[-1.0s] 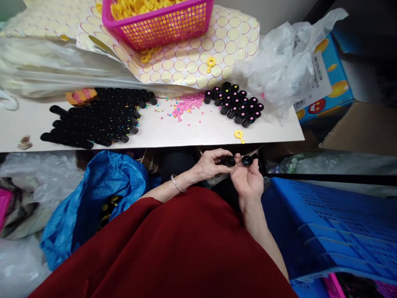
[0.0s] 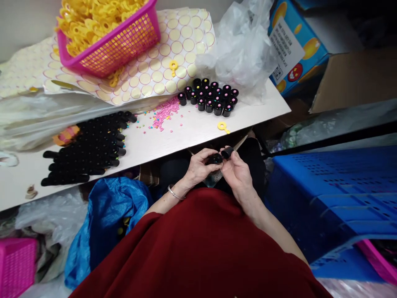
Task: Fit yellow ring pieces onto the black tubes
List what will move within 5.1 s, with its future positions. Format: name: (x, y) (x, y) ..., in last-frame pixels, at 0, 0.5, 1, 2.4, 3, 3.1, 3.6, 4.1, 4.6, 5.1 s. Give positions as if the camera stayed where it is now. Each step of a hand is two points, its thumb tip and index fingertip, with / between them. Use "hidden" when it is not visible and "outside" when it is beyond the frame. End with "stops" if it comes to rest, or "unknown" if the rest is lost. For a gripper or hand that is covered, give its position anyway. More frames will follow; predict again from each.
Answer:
black tube with coloured beads: (215, 159) (219, 162) (228, 163) (212, 177) (213, 180) (213, 181) (213, 185) (216, 177) stops
short black tube section: (227, 152) (229, 151) (229, 152) (220, 183) (220, 188) (219, 189) (222, 189) (225, 178) (226, 176) (228, 177)
left hand: (223, 167)/(218, 155) (227, 166)/(225, 155) (232, 166)/(232, 161) (209, 178)/(219, 176) (210, 182)/(220, 182) (210, 183)/(221, 183) (223, 198)/(225, 185) (227, 188)/(223, 178) (227, 188)/(226, 176) (225, 183)/(227, 173)
right hand: (230, 150)/(231, 147) (233, 148)/(233, 147) (233, 146)/(230, 148) (221, 177)/(219, 179) (220, 182)/(219, 185) (220, 183)/(218, 186) (222, 175)/(220, 184) unknown

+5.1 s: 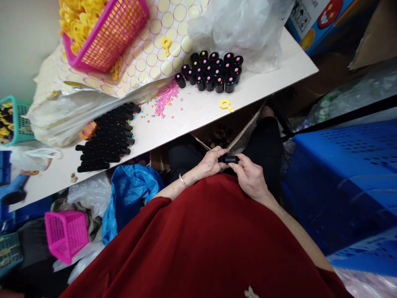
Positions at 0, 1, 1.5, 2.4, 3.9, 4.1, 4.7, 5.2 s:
black tube with coloured beads: (223, 159) (231, 154) (212, 113) (176, 121) (185, 125) stops
left hand: (230, 166)/(232, 156) (240, 163)/(238, 149) (213, 120)/(217, 111) (184, 125)/(178, 116) (189, 127)/(188, 121) (188, 127)/(188, 123) stops
right hand: (232, 163)/(231, 157) (255, 132)/(247, 136) (233, 78)/(210, 86) (191, 107)/(189, 109) (180, 122)/(179, 124) (179, 121)/(179, 124) (179, 121)/(179, 126) (176, 122)/(176, 121)

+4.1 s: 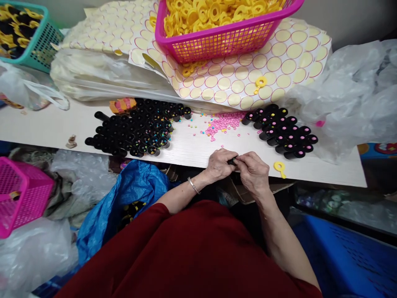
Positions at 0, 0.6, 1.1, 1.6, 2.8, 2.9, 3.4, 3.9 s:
black tube with coloured beads: (233, 161) (231, 160) (232, 159) (222, 158) (216, 157) (222, 158) (234, 162) (233, 162)
left hand: (235, 164)/(238, 161) (234, 163)/(236, 161) (235, 163)/(236, 162) (227, 161)/(227, 155) (223, 163)/(221, 154) (228, 165)/(225, 156) (237, 166)/(237, 160) (237, 165)/(237, 162)
right hand: (237, 159)/(233, 160) (236, 159)/(232, 161) (235, 160)/(235, 159) (245, 152)/(244, 151) (235, 150)/(232, 153) (238, 152)/(236, 155) (239, 160)/(235, 163) (237, 161)/(232, 164)

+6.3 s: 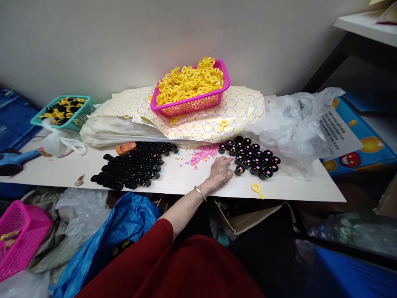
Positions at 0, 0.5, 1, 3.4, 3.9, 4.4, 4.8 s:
handful of yellow ring pieces: hidden hidden hidden (167, 82) (159, 83) (181, 90) (219, 163)
left hand: (228, 170)/(234, 163) (232, 160)/(235, 160) (218, 165)/(218, 169) unknown

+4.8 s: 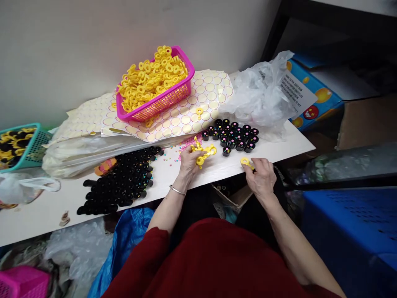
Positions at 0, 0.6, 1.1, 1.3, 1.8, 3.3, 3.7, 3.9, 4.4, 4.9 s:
black tube with coloured beads: (226, 151) (226, 151) (226, 151) (226, 151) (230, 156) (233, 160) (233, 161) (232, 161) (240, 171) (249, 190)
yellow ring piece: (246, 162) (242, 158) (236, 159) (238, 160) (243, 160) (232, 158) (233, 158) (232, 160) (241, 168) (251, 187)
handful of yellow ring pieces: (204, 152) (214, 157) (207, 157) (202, 156) stops
left hand: (205, 148)/(198, 147) (215, 159)/(212, 155) (209, 155)/(206, 148) (209, 154)/(205, 146) (233, 159)/(229, 157) (232, 152)/(234, 156) (231, 153)/(233, 156) (231, 152)/(233, 156) (249, 173)/(244, 167) (251, 192)/(250, 192)
right hand: (245, 163)/(248, 159) (239, 159)/(241, 156) (233, 160)/(236, 157) (235, 161)/(237, 157) (241, 163)/(241, 156) (232, 150)/(231, 156) (231, 150)/(233, 157) (230, 150)/(231, 156) (258, 168)/(243, 164) (245, 192)/(240, 180)

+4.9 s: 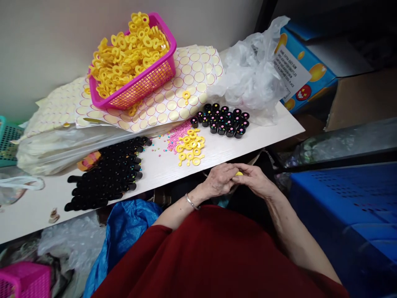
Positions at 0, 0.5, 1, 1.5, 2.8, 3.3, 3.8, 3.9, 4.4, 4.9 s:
yellow ring piece: hidden hidden hidden (206, 148) (234, 152) (225, 161) (220, 146) stops
black tube with coloured beads: (213, 127) (213, 127) (213, 127) (213, 127) (219, 147) stops
left hand: (239, 179)/(238, 179) (231, 179)/(233, 179) (202, 156)/(201, 159) (204, 152)/(205, 156) (218, 153)/(222, 140) (226, 160)/(224, 159) (211, 144)/(213, 147) (212, 144)/(215, 147) (217, 143)/(220, 147) (218, 143)/(221, 145)
right hand: (233, 179)/(228, 167) (227, 179)/(222, 170) (222, 171)/(226, 174) (216, 153)/(214, 153) (233, 153)/(232, 152) (224, 165)/(224, 157) (216, 147)/(218, 144) (216, 147)/(217, 145) (220, 140)/(217, 142) (218, 140)/(221, 145)

